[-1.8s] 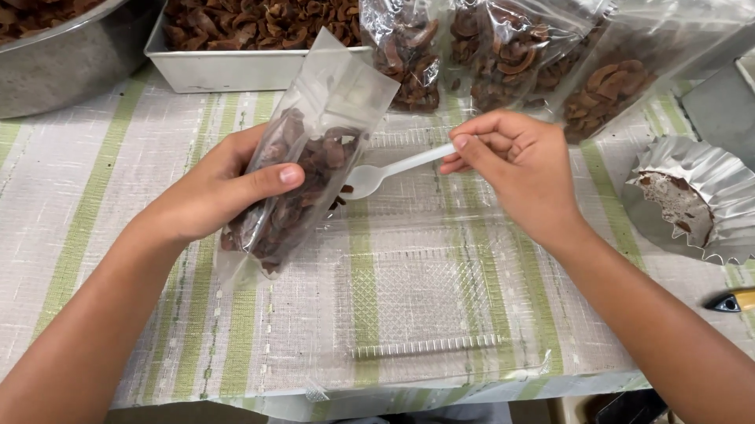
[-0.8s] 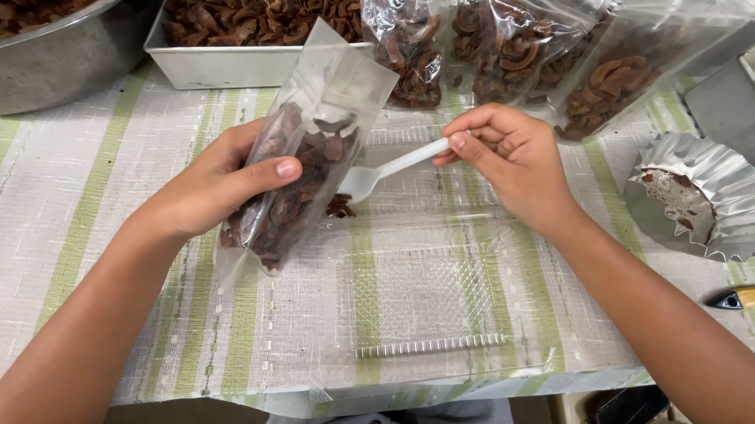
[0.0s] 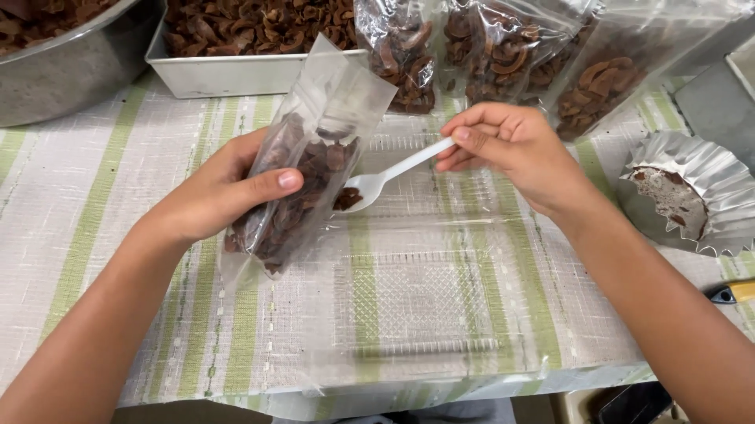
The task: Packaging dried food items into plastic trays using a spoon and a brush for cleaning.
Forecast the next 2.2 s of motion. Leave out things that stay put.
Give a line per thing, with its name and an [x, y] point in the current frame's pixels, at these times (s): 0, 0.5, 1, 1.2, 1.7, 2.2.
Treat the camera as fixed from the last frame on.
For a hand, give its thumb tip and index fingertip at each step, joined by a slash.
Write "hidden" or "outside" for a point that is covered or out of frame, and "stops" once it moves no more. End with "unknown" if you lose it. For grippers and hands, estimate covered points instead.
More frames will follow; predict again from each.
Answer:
clear zip bag of dried food: [307, 168] [298, 146] [240, 88] [241, 148] outside outside
white plastic spoon: [396, 170] [461, 27] [648, 68] [714, 281] outside outside
left hand: [298, 176]/[309, 170] [298, 171]/[312, 131] [230, 137]/[249, 71] [157, 216]/[288, 83] outside/[479, 412] outside/[641, 361]
right hand: [454, 139]/[441, 135] outside outside outside outside/[544, 393] outside/[611, 353]

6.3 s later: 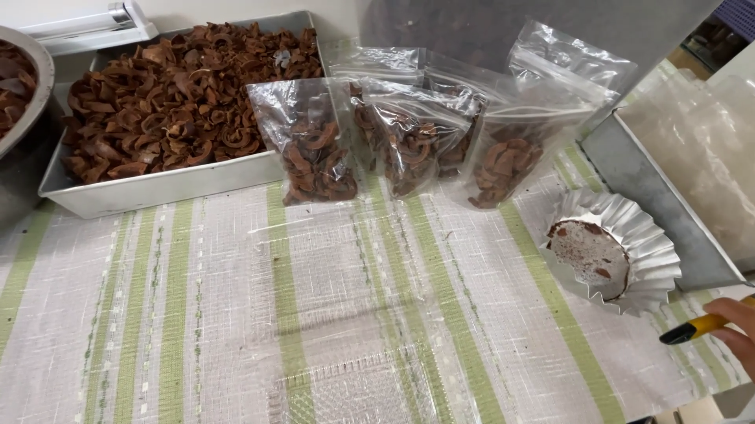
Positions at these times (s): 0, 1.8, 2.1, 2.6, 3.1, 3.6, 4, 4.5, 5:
empty clear plastic clamshell tray: [354, 330] [354, 330] [354, 330] [354, 330] [366, 320] [332, 290] [340, 269] [323, 268] [305, 263]
yellow-handled brush: [714, 323] hidden outside [748, 387] [463, 306] [491, 317] [309, 334] [401, 278] [355, 305]

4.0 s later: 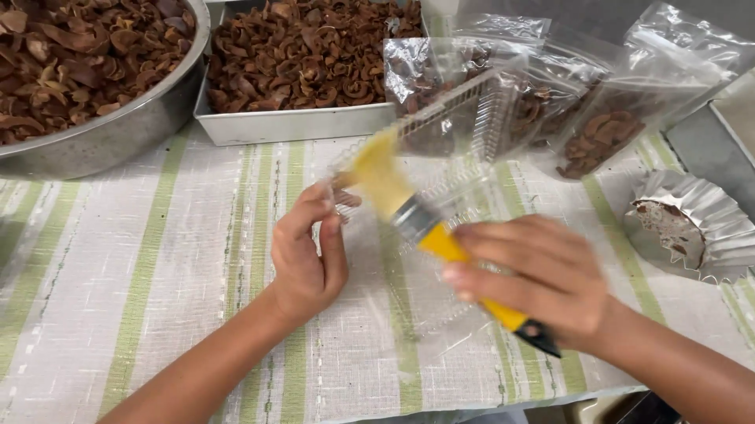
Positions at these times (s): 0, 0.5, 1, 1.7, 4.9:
empty clear plastic clamshell tray: [431, 218] [418, 214] [406, 205] [321, 156] outside
yellow-handled brush: [446, 244] [520, 213] [483, 228] [378, 201] hidden
left hand: [330, 220]/[330, 210] [304, 206]/[304, 195] [289, 185]/[293, 146] [217, 150]/[244, 132] outside
right hand: [458, 302]/[455, 281] [501, 224]/[502, 222] [473, 250]/[463, 235] [388, 228]/[367, 201] unknown

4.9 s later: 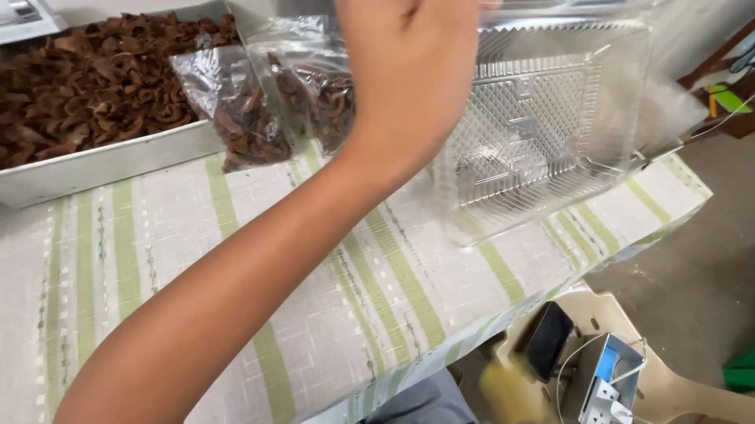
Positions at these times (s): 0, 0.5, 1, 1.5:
empty clear plastic clamshell tray: [537, 106] [231, 260] [215, 287] [215, 277]
yellow-handled brush: hidden [383, 390] [403, 387] [394, 382]
left hand: outside/[411, 25] [44, 208]/[109, 171] [47, 253]/[90, 256] [79, 256]/[104, 266]

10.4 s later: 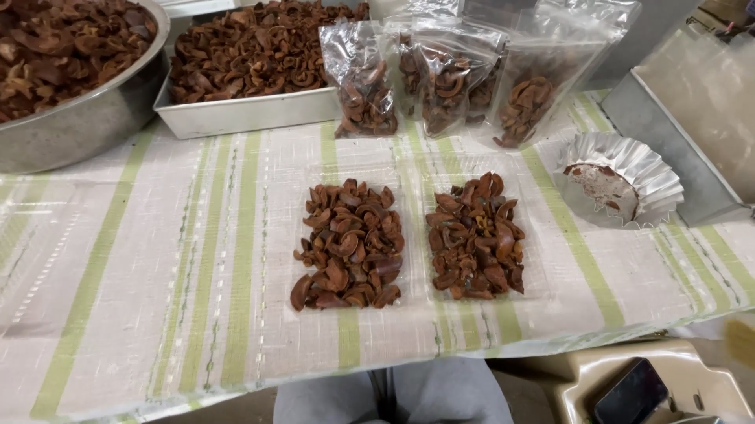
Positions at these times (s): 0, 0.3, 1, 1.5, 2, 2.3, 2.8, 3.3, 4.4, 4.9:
white plastic spoon: hidden hidden [575, 272] [556, 232] [536, 251] [530, 251] [536, 261] [532, 272] [744, 117] hidden
yellow-handled brush: hidden hidden [640, 278] [635, 253] [627, 253] [613, 255] stops

